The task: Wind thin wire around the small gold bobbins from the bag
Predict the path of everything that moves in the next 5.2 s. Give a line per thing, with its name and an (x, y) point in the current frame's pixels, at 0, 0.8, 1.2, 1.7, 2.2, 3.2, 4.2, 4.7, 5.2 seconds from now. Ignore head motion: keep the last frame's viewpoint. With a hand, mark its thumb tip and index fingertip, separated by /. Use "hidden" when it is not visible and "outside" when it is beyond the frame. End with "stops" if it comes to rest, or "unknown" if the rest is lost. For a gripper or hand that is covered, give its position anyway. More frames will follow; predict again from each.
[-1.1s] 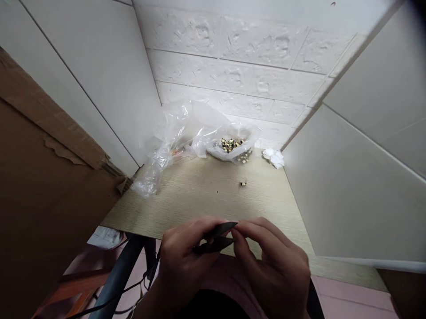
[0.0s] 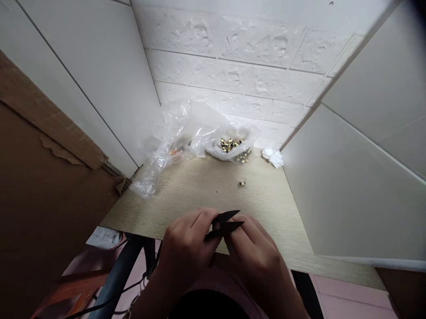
black thread snips: (221, 226) (204, 210) (204, 209) (203, 214) (196, 203) (207, 181) hidden hidden hidden
small gold and black bobbin with thin wire: (242, 184) (242, 184) (242, 184) (242, 184) (242, 184) (240, 183) (279, 107) (286, 103) (292, 111)
left hand: (220, 223)/(221, 218) (215, 212)/(215, 216) (217, 217)/(215, 221) (218, 219)/(215, 226) (212, 208)/(214, 209) (209, 185)/(206, 181) (296, 111)/(283, 78) (294, 94)/(293, 102) (294, 90)/(300, 117)
right hand: (229, 235)/(220, 235) (221, 235)/(214, 211) (223, 244)/(219, 218) (222, 248)/(221, 221) (247, 222)/(247, 197) (242, 182)/(244, 185) (293, 109)/(290, 113) (300, 113)/(301, 108) (311, 114)/(310, 112)

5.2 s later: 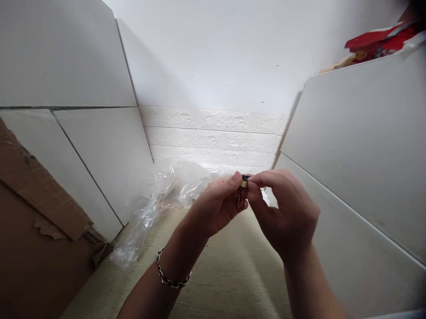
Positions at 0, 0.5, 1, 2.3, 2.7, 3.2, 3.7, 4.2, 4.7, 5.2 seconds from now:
small gold and black bobbin with thin wire: (244, 182) (244, 179) (250, 184) (236, 170) (242, 175) (244, 176) stops
left hand: (240, 171)/(249, 186) (240, 174)/(247, 184) (246, 176)/(254, 190) (241, 174)/(239, 164) (246, 179)/(246, 168) (246, 180)/(249, 170) (247, 183)/(251, 174) (251, 183)/(250, 172) (252, 184)/(246, 172) (246, 184)/(247, 178)
right hand: (254, 186)/(251, 187) (250, 186)/(246, 179) (258, 182)/(253, 184) (259, 176)/(252, 175) (259, 173)/(252, 169) (260, 173)/(254, 168) (260, 172)/(259, 177) (254, 174)/(253, 178) stops

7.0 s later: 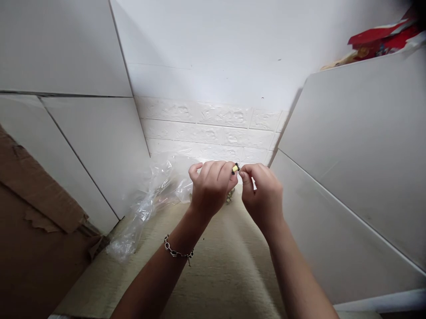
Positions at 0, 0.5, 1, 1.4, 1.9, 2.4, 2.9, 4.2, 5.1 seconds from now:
small gold and black bobbin with thin wire: (235, 168) (241, 173) (245, 179) (246, 176) (240, 171) (238, 170) (239, 170) (236, 170) (239, 173)
left hand: (233, 172)/(232, 168) (238, 177)/(239, 175) (246, 184)/(247, 181) (245, 177)/(248, 183) (238, 171)/(240, 177) (237, 170)/(240, 178) (237, 171)/(240, 177) (236, 174)/(237, 172) (237, 180)/(240, 175)
right hand: (245, 173)/(240, 178) (251, 171)/(248, 176) (254, 171)/(252, 177) (260, 169)/(258, 176) (251, 175)/(247, 181) (250, 175)/(246, 169) (247, 175)/(241, 168) (252, 175)/(248, 178) (249, 179)/(247, 182)

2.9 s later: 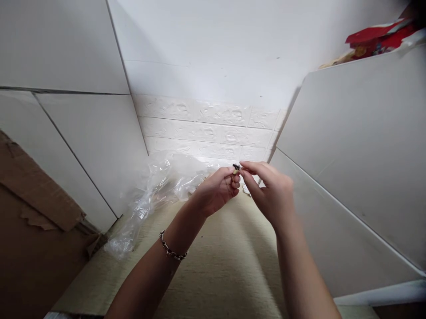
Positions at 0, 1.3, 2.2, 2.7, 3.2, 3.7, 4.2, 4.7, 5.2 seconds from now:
small gold and black bobbin with thin wire: (236, 168) (233, 168) (237, 171) (244, 177) (241, 171) (242, 171) (241, 171) (239, 171) (241, 174)
left hand: (235, 169)/(237, 175) (234, 172)/(235, 170) (235, 178)/(238, 172) (245, 179)/(248, 182) (240, 171)/(244, 178) (240, 171)/(244, 178) (241, 171)/(243, 180) (239, 172)/(239, 183) (242, 176)/(242, 185)
right hand: (245, 173)/(239, 166) (250, 173)/(245, 175) (246, 176)/(244, 180) (253, 173)/(250, 175) (250, 174)/(246, 176) (250, 174)/(246, 174) (250, 173)/(244, 175) (248, 175)/(240, 176) (250, 179)/(243, 179)

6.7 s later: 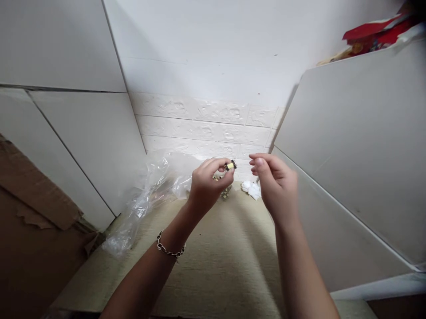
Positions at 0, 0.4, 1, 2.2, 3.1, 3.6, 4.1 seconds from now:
small gold and black bobbin with thin wire: (230, 166) (238, 172) (237, 171) (245, 179) (244, 185) (234, 175) (236, 172)
left hand: (232, 170)/(235, 166) (238, 178)/(244, 172) (237, 174)/(238, 171) (244, 182)/(246, 179) (243, 189)/(244, 189) (237, 176)/(231, 182) (234, 175)/(234, 175)
right hand: (258, 161)/(249, 159) (249, 163)/(244, 167) (250, 166)/(250, 174) (253, 166)/(265, 183) (245, 170)/(253, 183) (240, 170)/(242, 182) (245, 169)/(249, 183)

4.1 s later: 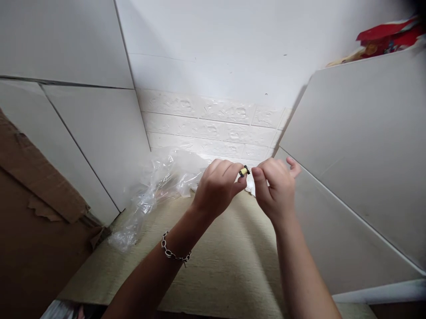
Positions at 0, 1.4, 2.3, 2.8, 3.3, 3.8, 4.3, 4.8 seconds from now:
small gold and black bobbin with thin wire: (244, 171) (244, 174) (246, 177) (248, 175) (248, 174) (246, 184) (237, 190) (241, 177)
left hand: (242, 174)/(241, 174) (246, 178)/(244, 178) (250, 181)/(250, 180) (248, 175)/(245, 186) (247, 174)/(251, 182) (246, 185)/(243, 194) (232, 195)/(229, 199) (242, 179)/(236, 183)
right hand: (254, 169)/(257, 182) (256, 176)/(253, 180) (260, 180)/(257, 183) (259, 179)/(254, 183) (262, 177)/(257, 182) (255, 182)/(251, 185) (245, 188)/(248, 195) (249, 176)/(248, 183)

